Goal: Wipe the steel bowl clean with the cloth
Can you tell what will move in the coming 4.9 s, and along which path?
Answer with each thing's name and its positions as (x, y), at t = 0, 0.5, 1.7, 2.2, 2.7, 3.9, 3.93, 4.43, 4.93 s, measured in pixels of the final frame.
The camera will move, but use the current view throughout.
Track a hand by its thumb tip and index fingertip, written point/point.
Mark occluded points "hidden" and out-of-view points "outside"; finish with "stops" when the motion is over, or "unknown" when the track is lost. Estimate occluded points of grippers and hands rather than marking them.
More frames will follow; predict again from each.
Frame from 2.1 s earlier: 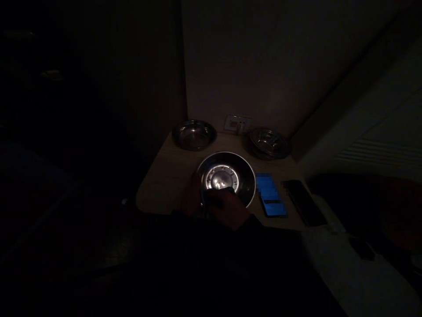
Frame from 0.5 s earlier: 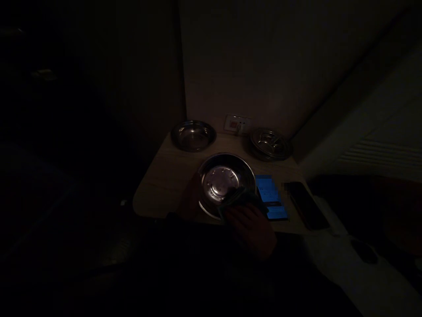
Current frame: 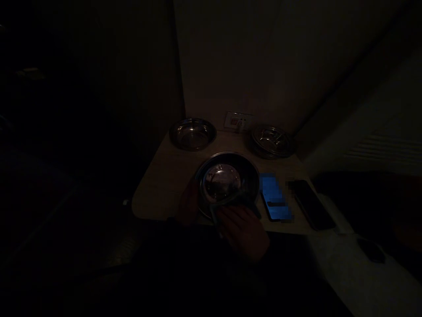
dark folded cloth: (233, 211) (245, 203) (234, 205) (241, 206) stops
right hand: (222, 224)/(215, 213) (233, 222)/(223, 215) (222, 216)/(215, 214) (227, 219)/(218, 213) (225, 219)/(219, 214) stops

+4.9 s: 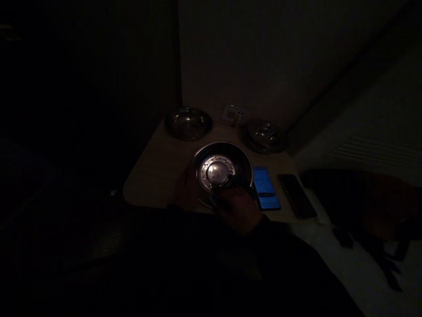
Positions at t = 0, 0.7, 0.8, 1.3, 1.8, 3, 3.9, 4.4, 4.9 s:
dark folded cloth: (232, 195) (231, 193) (233, 194) (243, 193) (242, 192) (248, 193) (238, 194) (214, 188) (205, 186)
left hand: (191, 164)/(200, 163) (191, 166)/(200, 164) (192, 166)/(200, 165) (194, 166)/(200, 160) (191, 166)/(199, 160) (192, 166)/(201, 161) (191, 170)/(198, 164) (190, 171)/(193, 169) unknown
right hand: (217, 205)/(213, 201) (217, 204)/(214, 202) (217, 204)/(214, 202) (232, 209)/(223, 199) (226, 210)/(218, 204) (240, 213)/(231, 202) (220, 211)/(213, 202) (203, 198)/(198, 190) (196, 193)/(191, 182)

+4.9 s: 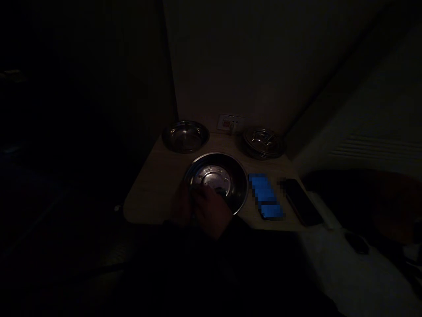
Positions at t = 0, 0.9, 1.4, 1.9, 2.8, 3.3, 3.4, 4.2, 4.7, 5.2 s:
large steel bowl: (219, 187) (220, 189) (218, 186) (216, 183) (213, 182) (209, 185) (209, 184) (215, 181) stops
dark folded cloth: (204, 199) (232, 209) (223, 203) (226, 202) (225, 206) stops
right hand: (195, 207)/(191, 195) (216, 223)/(210, 214) (207, 213)/(202, 203) (216, 219)/(208, 206) (213, 218)/(207, 204) (208, 216)/(205, 203) (209, 215)/(205, 203) (211, 216)/(206, 202) stops

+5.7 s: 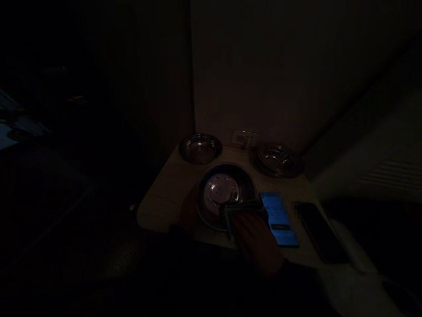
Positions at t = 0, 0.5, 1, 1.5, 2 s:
dark folded cloth: (245, 219) (235, 219) stops
left hand: (197, 185)/(206, 181) (202, 184)/(212, 178) (202, 180)/(210, 175) (201, 181)/(211, 176) (202, 177)/(210, 174)
right hand: (239, 234)/(230, 219) (225, 228)/(217, 215) stops

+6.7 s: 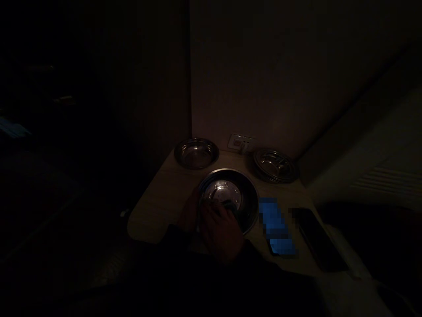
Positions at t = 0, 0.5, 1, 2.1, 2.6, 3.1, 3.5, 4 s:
dark folded cloth: (216, 214) (232, 226) (219, 199) (224, 225) (241, 230) (237, 228) (229, 219) (236, 223)
right hand: (202, 223)/(199, 207) (216, 239)/(211, 226) (209, 204)/(211, 187) (209, 238)/(202, 222) (224, 244)/(217, 233) (221, 237)/(214, 226) (216, 232)/(211, 219) (220, 233)/(216, 221)

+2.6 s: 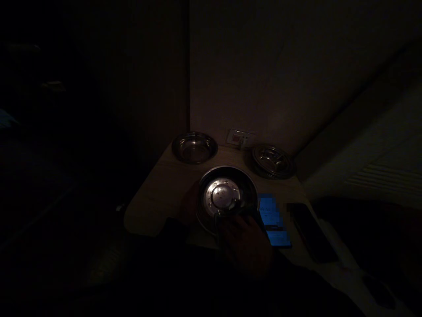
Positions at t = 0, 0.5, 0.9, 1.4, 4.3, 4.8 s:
dark folded cloth: (239, 224) (235, 221) (227, 213) (234, 217) (231, 223) (239, 226)
right hand: (222, 237)/(215, 226) (219, 230)/(212, 220) (214, 226)/(209, 213) (218, 226)/(215, 215) (215, 237)/(209, 222) (223, 236)/(214, 222)

